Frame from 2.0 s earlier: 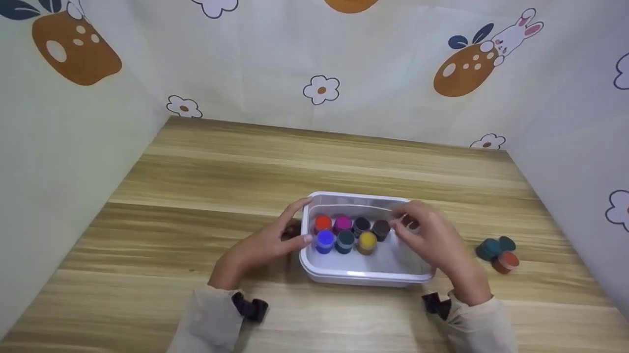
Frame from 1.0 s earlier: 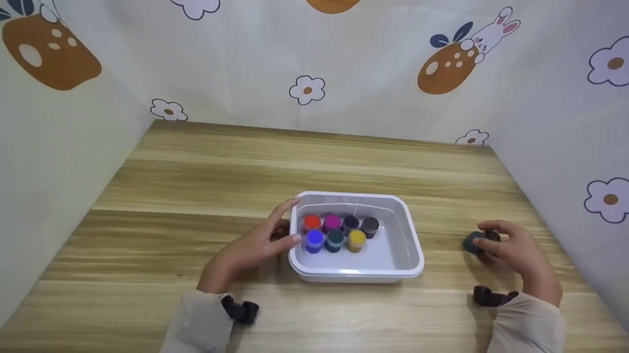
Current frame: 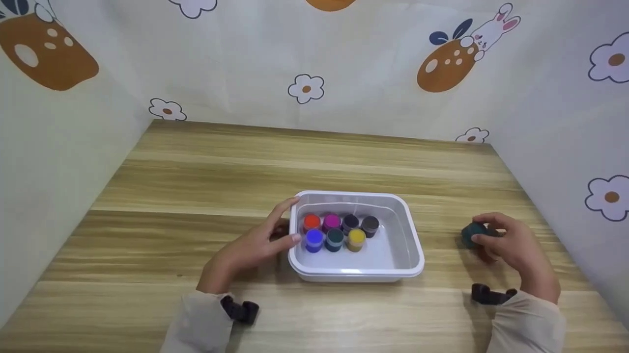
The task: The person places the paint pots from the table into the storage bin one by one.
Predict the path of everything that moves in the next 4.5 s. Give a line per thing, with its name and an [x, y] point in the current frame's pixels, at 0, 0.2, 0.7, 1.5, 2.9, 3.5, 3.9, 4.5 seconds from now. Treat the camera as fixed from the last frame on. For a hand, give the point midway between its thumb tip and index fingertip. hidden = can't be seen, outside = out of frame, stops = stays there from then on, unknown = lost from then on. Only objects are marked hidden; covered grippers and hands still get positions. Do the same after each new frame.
teal paint pot: [473, 234] [463, 225] [410, 218] [377, 236] stops
right hand: [468, 232] [458, 224] [409, 219] [370, 241] [432, 208] [483, 231] [483, 236] [479, 232]

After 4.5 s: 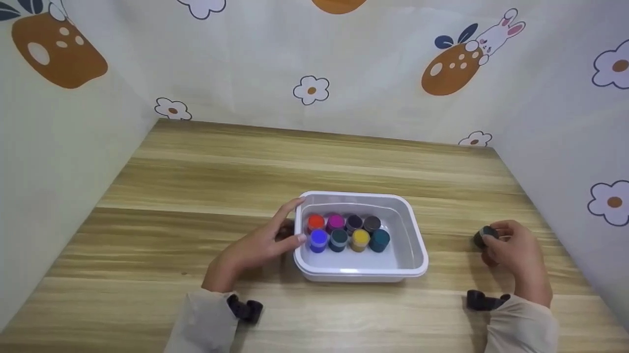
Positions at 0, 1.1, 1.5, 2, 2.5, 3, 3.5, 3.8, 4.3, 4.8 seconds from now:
dark green paint pot: [485, 236] [402, 225] [337, 253] [321, 257] stops
right hand: [482, 235] [403, 225] [338, 253] [321, 260] [318, 263] [318, 256] [400, 214] [453, 224] [482, 247] [489, 254]

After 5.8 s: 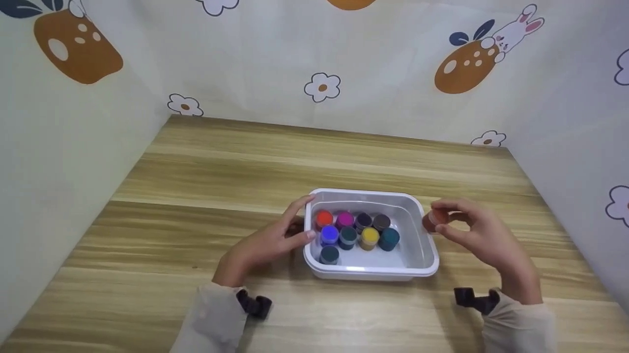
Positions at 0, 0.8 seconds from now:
orange-brown paint pot: [435, 220] [356, 249]
right hand: [429, 220] [350, 254]

